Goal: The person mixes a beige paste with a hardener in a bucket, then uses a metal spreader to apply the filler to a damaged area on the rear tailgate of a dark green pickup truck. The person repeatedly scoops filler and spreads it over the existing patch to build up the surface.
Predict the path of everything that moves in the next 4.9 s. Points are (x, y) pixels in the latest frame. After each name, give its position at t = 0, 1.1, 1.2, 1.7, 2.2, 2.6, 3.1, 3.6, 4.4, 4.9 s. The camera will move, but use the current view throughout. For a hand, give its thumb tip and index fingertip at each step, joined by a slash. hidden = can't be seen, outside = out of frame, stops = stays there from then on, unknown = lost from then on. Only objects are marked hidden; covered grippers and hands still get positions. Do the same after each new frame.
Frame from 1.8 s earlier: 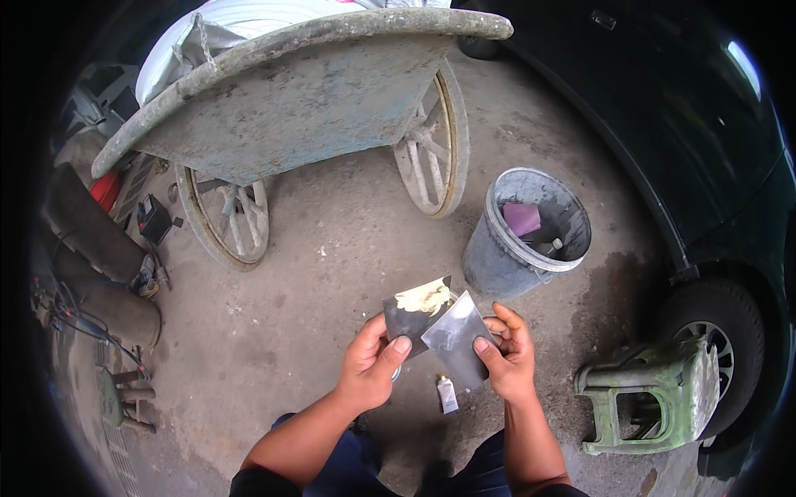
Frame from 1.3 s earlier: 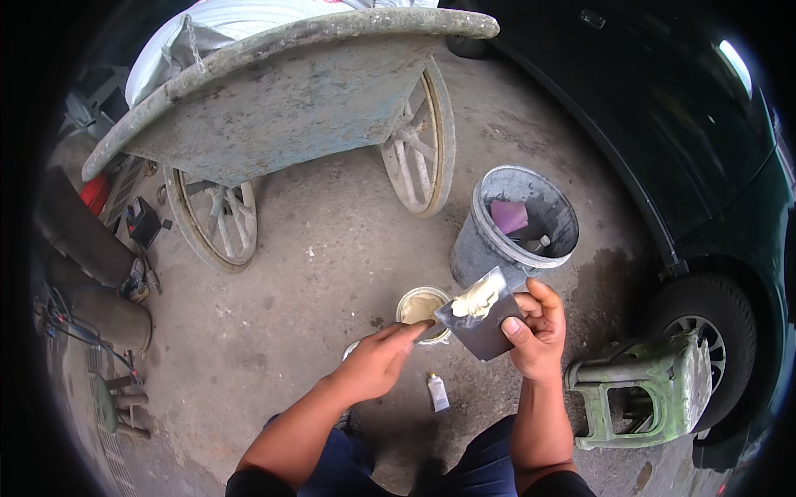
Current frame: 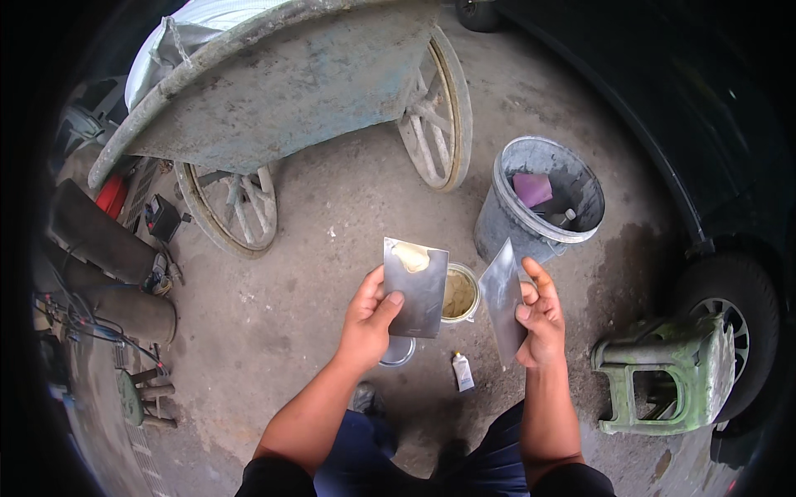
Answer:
rectangular metal spreader: (414, 288) (418, 322) (416, 327) (384, 288) (353, 286) (339, 295) (338, 298) (337, 301) (358, 299) (353, 305)
rectangular metal spreader: (502, 302) (459, 307) (457, 309) (503, 314) (456, 294) (446, 292) hidden hidden (457, 290) hidden
left hand: (400, 297)/(398, 263) (404, 319)/(418, 298) (403, 321)/(418, 299) (369, 292)/(373, 264) (338, 289)/(338, 261) (324, 300)/(323, 273) (324, 301)/(325, 276) (323, 304)/(323, 279) (345, 301)/(347, 277) (337, 308)/(339, 285)
right hand: (518, 312)/(520, 263) (494, 333)/(489, 304) (489, 338)/(469, 317) (515, 317)/(529, 286) (463, 305)/(455, 285) (449, 300)/(444, 289) (450, 304)/(442, 300) (446, 306)/(442, 306) (471, 295)/(462, 277) (448, 296)/(448, 285)

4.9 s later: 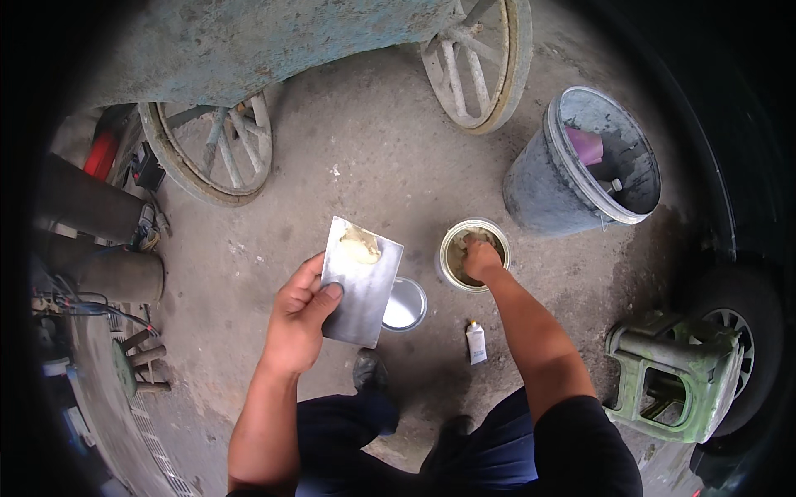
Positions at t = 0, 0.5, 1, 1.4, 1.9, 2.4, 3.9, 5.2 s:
rectangular metal spreader: (359, 282) (354, 277) (355, 280) (361, 281) (399, 284) (471, 296) (487, 314) (499, 317)
rectangular metal spreader: hidden hidden hidden hidden (520, 267) (576, 322) (569, 290) (544, 309)
left hand: (338, 287)/(340, 252) (334, 281)/(338, 247) (337, 283)/(340, 248) (341, 286)/(345, 250) (383, 286)/(394, 256) (455, 292)/(473, 260) (463, 303)/(474, 253) (490, 334)/(505, 296)
right hand: (468, 255)/(468, 241) (464, 251)/(462, 241) (465, 248)/(464, 238) (478, 246)/(478, 239) (535, 276)/(540, 249) (607, 350)/(630, 344) (587, 326)/(597, 305) (562, 304)/(586, 258)

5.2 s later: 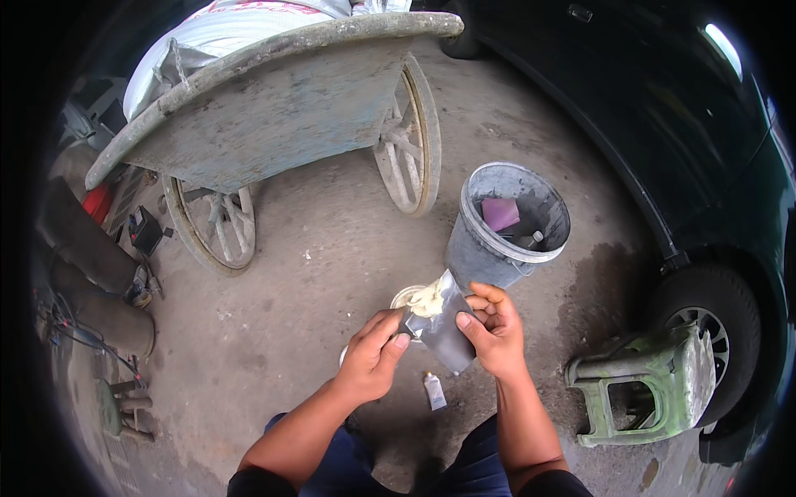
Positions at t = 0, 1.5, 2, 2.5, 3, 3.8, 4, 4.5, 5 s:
rectangular metal spreader: (408, 326) (341, 329) (358, 316) (373, 307) (369, 303) (384, 318) (385, 321) (364, 297) (382, 327)
rectangular metal spreader: (446, 323) (426, 333) (417, 296) (423, 315) (412, 335) (431, 332) (424, 377) (436, 349) (423, 329)
left hand: (404, 337)/(410, 311) (336, 321)/(368, 316) (349, 309)/(358, 300) (365, 315)/(355, 299) (363, 316)/(350, 299) (369, 321)/(374, 306) (372, 322)/(378, 308) (354, 312)/(348, 290) (384, 337)/(391, 310)
right hand: (459, 318)/(472, 284) (439, 323)/(447, 287) (436, 293)/(450, 254) (425, 335)/(453, 297) (418, 342)/(431, 301) (442, 326)/(457, 290) (426, 369)/(420, 318) (450, 347)/(464, 305) (436, 329)/(451, 281)

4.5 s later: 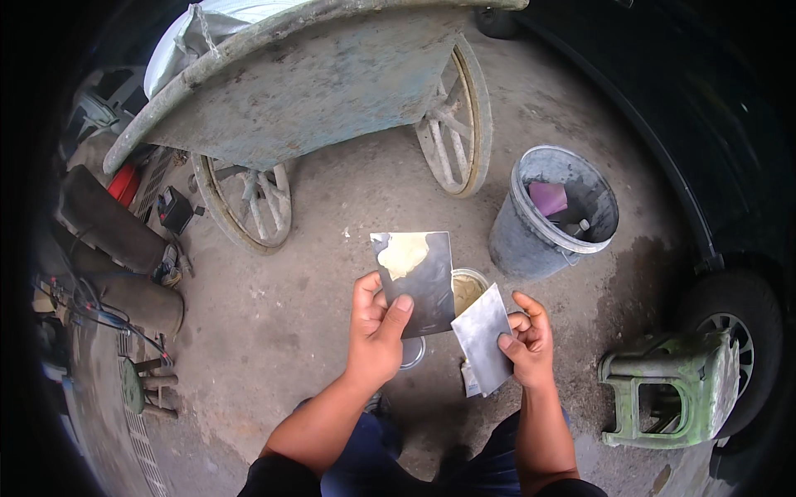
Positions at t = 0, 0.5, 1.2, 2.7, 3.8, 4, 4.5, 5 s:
rectangular metal spreader: (415, 283) (433, 317) (421, 329) (395, 283) (418, 286) (431, 289) (432, 304) (419, 327)
rectangular metal spreader: (485, 339) (474, 319) (467, 313) (458, 312) (470, 331) (466, 319) (505, 285) (464, 301)
left hand: (404, 299)/(398, 276) (434, 327)/(443, 298) (406, 326)/(422, 307) (384, 289)/(386, 282) (404, 297)/(406, 268) (421, 315)/(427, 282) (414, 317)/(426, 296) (401, 324)/(418, 305)
right hand: (499, 339)/(516, 294) (488, 320)/(506, 270) (498, 343)/(476, 325) (466, 334)/(470, 305) (483, 329)/(502, 289) (479, 318)/(497, 274) (521, 301)/(550, 246) (500, 321)/(487, 293)

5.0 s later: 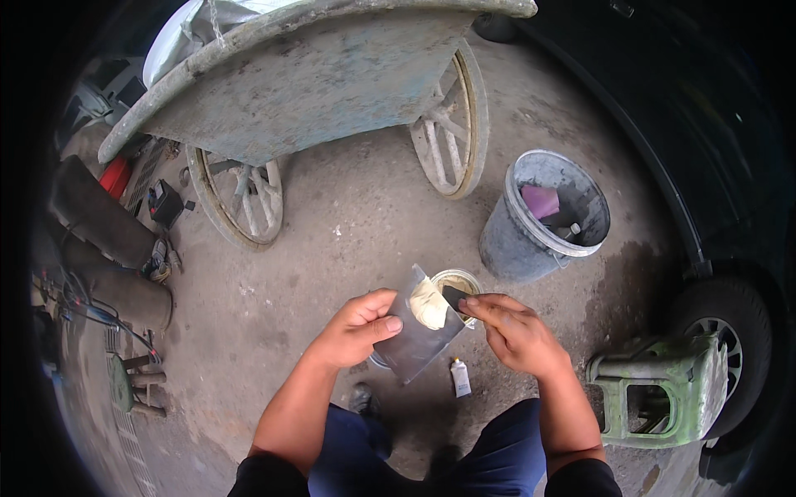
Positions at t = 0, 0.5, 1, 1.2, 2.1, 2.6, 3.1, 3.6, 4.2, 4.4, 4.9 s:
rectangular metal spreader: (414, 327) (432, 329) (331, 309) (328, 312) (345, 300) (351, 301) (356, 301) (361, 303) (403, 307) (406, 309) (415, 309)
rectangular metal spreader: (459, 302) (428, 266) (316, 253) (316, 256) (334, 240) (341, 242) (355, 241) (363, 243) (392, 253) (394, 259) (404, 260)
round metal can lid: (379, 358) (388, 349) (392, 346) (390, 347) (449, 275) (451, 295) stops
white hardener tube: (460, 378) (460, 378) (460, 378) (460, 378) (460, 378) (460, 378) (459, 367) (470, 359) (485, 344) (474, 336) (456, 338)
left hand: (396, 324)/(413, 305) (411, 331)/(428, 309) (312, 319)/(315, 289) (308, 321)/(312, 293) (328, 305)/(334, 278) (335, 307)/(340, 280) (333, 303)/(341, 278) (342, 305)/(350, 283) (388, 308)/(393, 291) (393, 310)/(396, 295) (403, 312)/(401, 295)
right hand: (494, 321)/(483, 294) (470, 284)/(485, 251) (414, 353)/(418, 340) (413, 347)/(418, 335) (457, 310)/(445, 293) (456, 323)/(450, 309) (458, 372)/(469, 357) (468, 368)/(483, 350) (492, 332)/(506, 308) (483, 329)/(498, 297) (461, 323)/(479, 288)

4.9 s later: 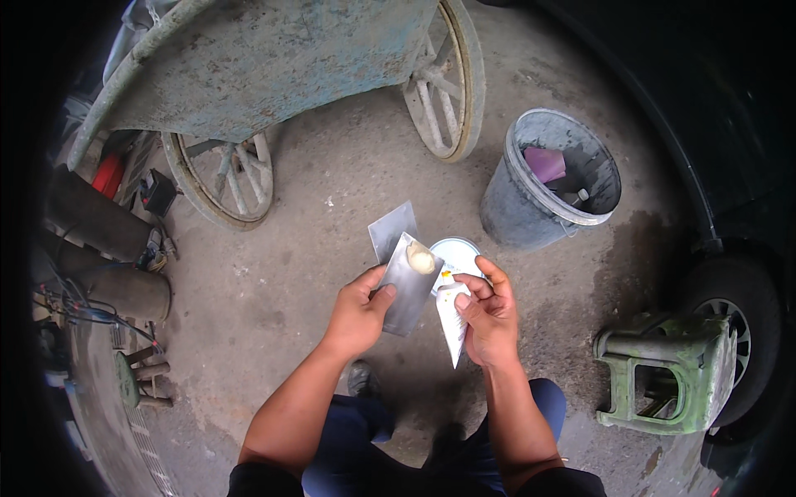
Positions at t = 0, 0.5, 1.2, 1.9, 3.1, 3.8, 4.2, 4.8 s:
rectangular metal spreader: (408, 285) (409, 287) (413, 288) (418, 290) (381, 282) (358, 310) outside hidden
rectangular metal spreader: (393, 230) (397, 233) (403, 233) (407, 237) (363, 225) (352, 249) (589, 365) hidden
white hardener tube: (451, 318) (451, 316) (449, 317) (446, 320) (476, 279) (453, 275) (453, 275) hidden
left hand: (394, 288)/(392, 269) (394, 291)/(400, 271) (401, 293)/(405, 273) (403, 295)/(406, 275) (367, 282)/(374, 265) (342, 314)/(352, 289) outside/(531, 493) unknown
right hand: (457, 301)/(478, 260) (457, 293)/(477, 255) (466, 285)/(484, 248) (461, 293)/(484, 253) (477, 265)/(487, 244) (482, 303)/(487, 286) (724, 383)/(716, 339) unknown

